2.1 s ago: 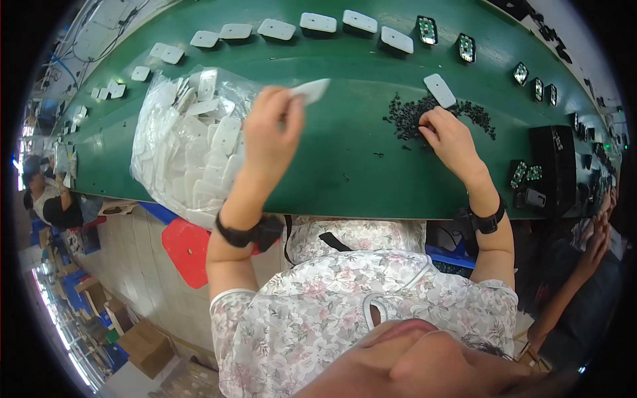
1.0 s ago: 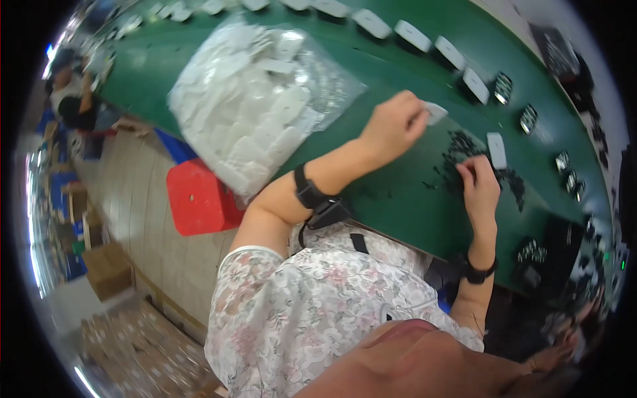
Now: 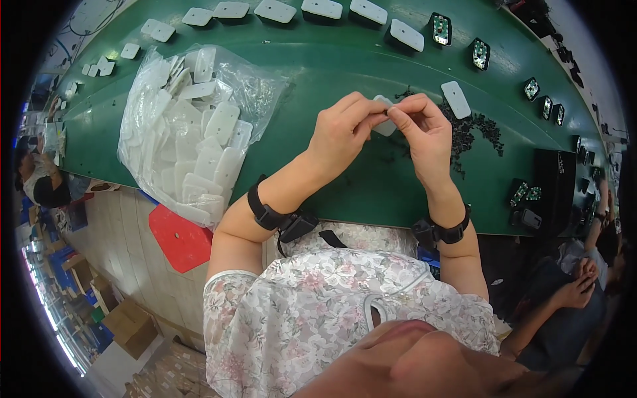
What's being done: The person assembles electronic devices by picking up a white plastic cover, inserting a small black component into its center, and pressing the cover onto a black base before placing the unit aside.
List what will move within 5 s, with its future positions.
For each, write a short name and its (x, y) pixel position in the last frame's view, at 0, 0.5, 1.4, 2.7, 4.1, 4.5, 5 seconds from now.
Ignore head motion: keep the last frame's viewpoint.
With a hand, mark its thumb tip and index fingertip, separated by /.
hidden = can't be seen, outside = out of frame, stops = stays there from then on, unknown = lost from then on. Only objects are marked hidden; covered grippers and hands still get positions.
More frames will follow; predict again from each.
white plastic cover: (383, 115) (391, 117) (395, 109) (340, 92) (331, 99) (331, 97) (247, 145)
black base with circuit board: (440, 29) (440, 29) (440, 29) (438, 56) (338, 106) (341, 98) (248, 131)
small black pin: (386, 111) (389, 109) (393, 112) (338, 92) hidden hidden (248, 145)
left hand: (381, 115)/(385, 107) (377, 116)/(385, 103) (380, 113)/(379, 113) (333, 103)/(330, 73) (331, 111)/(350, 85) (352, 72)/(345, 57) (340, 86)/(334, 72)
right hand: (394, 112)/(396, 111) (396, 116)/(400, 115) (400, 113)/(415, 102) (438, 57)/(441, 39) (375, 103)/(360, 80) (370, 75)/(361, 52) (369, 76)/(369, 43)

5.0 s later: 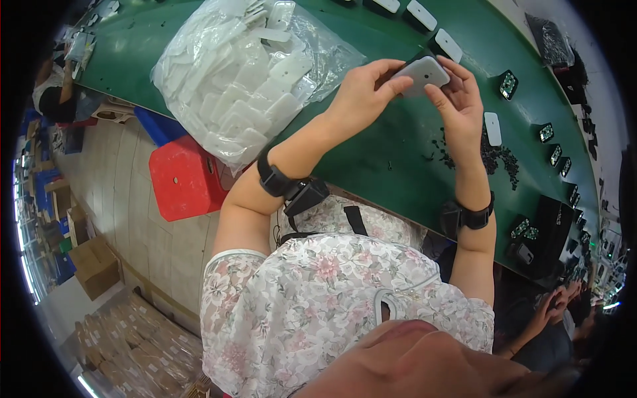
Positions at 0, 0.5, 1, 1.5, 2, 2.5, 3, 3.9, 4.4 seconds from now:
white plastic cover: (422, 76) (506, 62) (486, 46) stops
white plastic cover: hidden hidden hidden (276, 42) (441, 113) (447, 113) (455, 116) (451, 115) (401, 90)
black base with circuit board: (419, 66) (502, 66) stops
black base with circuit board: (508, 85) (508, 85) (508, 85) (508, 85) (508, 85) (508, 85) (508, 85) (508, 85) (495, 78)
small black pin: (426, 76) (505, 60) stops
small black pin: hidden hidden hidden (457, 116) (468, 114) (454, 113) (452, 116) (446, 113) (400, 87)
left hand: (407, 82)/(402, 69) (264, 85)/(292, 66) (261, 81)/(289, 66) (280, 57)/(287, 43) (427, 102)/(436, 93) (431, 113)/(435, 103) (430, 119)/(435, 117) (430, 109)/(432, 113) (396, 71)/(391, 63)
right hand: (436, 84)/(443, 57) (493, 55)/(493, 48) (486, 59)/(491, 51) (453, 119)/(460, 116) (465, 117)/(465, 115) (451, 123)/(457, 122) (447, 124)/(454, 127) (440, 124)/(452, 123) (488, 65)/(501, 66)

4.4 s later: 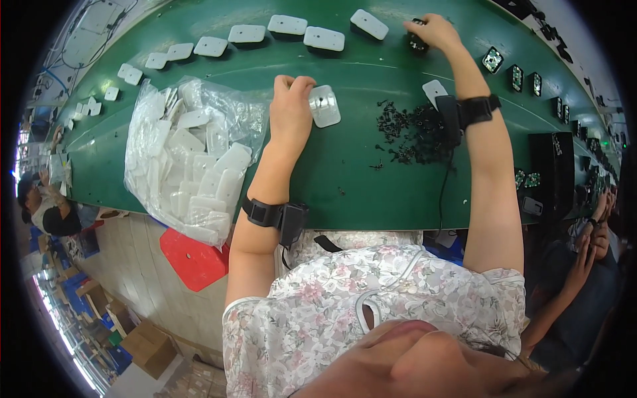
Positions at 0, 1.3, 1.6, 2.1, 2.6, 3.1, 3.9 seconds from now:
white plastic cover: (323, 105) (313, 105) (320, 93) (345, 84) (415, 32) (410, 32) (410, 32)
white plastic cover: (436, 95) (436, 95) (436, 95) (436, 95) (436, 95) (431, 93) (328, 82)
black base with circuit board: (418, 36) (319, 111) (315, 82) (339, 78) (410, 36) stops
small black pin: (321, 103) hidden (323, 91) (347, 82) (415, 32) (410, 31) (410, 31)
left hand: (313, 89)/(306, 84) (304, 121)/(320, 95) (319, 98)/(312, 79) (346, 96)/(343, 83) (331, 127)/(330, 113) (358, 114)/(363, 105) (325, 85)/(324, 77)
right hand: (406, 27)/(421, 19) (342, 103)/(324, 87) (341, 86)/(332, 59) (362, 74)/(360, 47) (412, 26)/(411, 20) (434, 116)/(432, 90) (386, 94)/(384, 84)

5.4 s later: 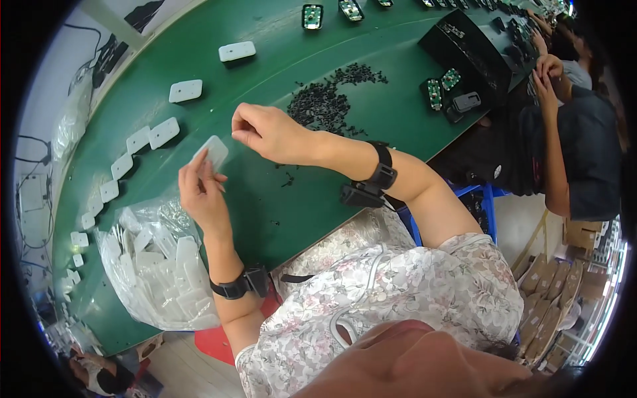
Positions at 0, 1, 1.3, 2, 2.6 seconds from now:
white plastic cover: (210, 156) (211, 170) (220, 169) (245, 131) (255, 106)
left hand: (204, 163)/(205, 152) (197, 165)/(204, 160) (202, 164)/(210, 160) (233, 123)/(239, 121) (233, 107)/(242, 103)
right hand: (235, 139)/(238, 132) (455, 86)/(450, 76) (479, 55)/(480, 54) (474, 45)/(479, 52) (484, 36)/(478, 41)

